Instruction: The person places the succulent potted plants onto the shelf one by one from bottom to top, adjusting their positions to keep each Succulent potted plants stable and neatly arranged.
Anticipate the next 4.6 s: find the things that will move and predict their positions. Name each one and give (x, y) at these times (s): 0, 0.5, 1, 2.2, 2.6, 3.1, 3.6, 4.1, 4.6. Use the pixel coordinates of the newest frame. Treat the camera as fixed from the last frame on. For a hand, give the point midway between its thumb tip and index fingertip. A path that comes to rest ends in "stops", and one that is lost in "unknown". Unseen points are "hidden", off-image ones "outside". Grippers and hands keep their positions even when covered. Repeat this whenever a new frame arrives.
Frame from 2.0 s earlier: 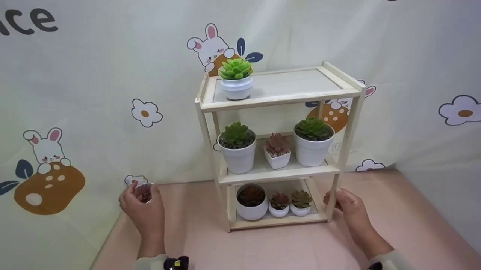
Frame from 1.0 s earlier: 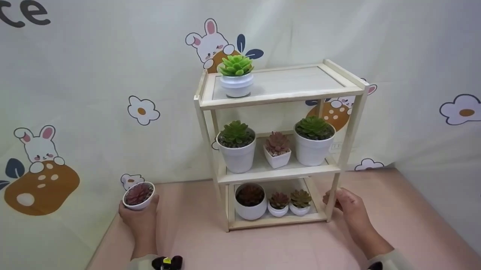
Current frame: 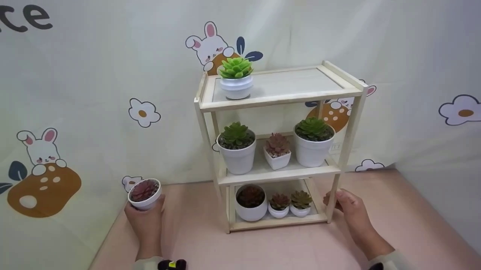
large white pot with red succulent: (145, 195) (154, 184) (164, 175) (183, 172) (188, 173) (201, 175) (216, 177) (229, 181) (244, 185)
left hand: (144, 197) (154, 187) (163, 178) (182, 175) (188, 177) (201, 180) (217, 184) (231, 187) (243, 190)

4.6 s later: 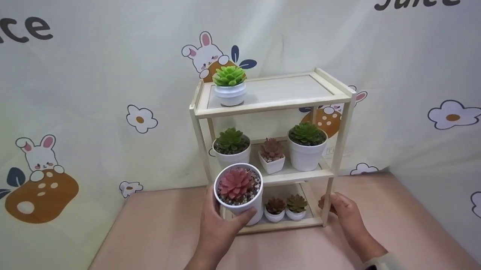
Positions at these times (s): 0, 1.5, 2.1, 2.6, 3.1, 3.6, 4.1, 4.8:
large white pot with red succulent: (239, 190) (259, 120) (276, 93) (286, 76) (294, 73) (292, 71) stops
left hand: (238, 195) (258, 128) (273, 102) (281, 85) (285, 79) (282, 83) (279, 87) (277, 89)

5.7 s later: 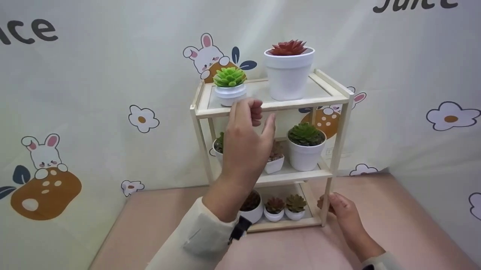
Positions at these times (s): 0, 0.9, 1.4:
left hand: (265, 113) (246, 189) (239, 197)

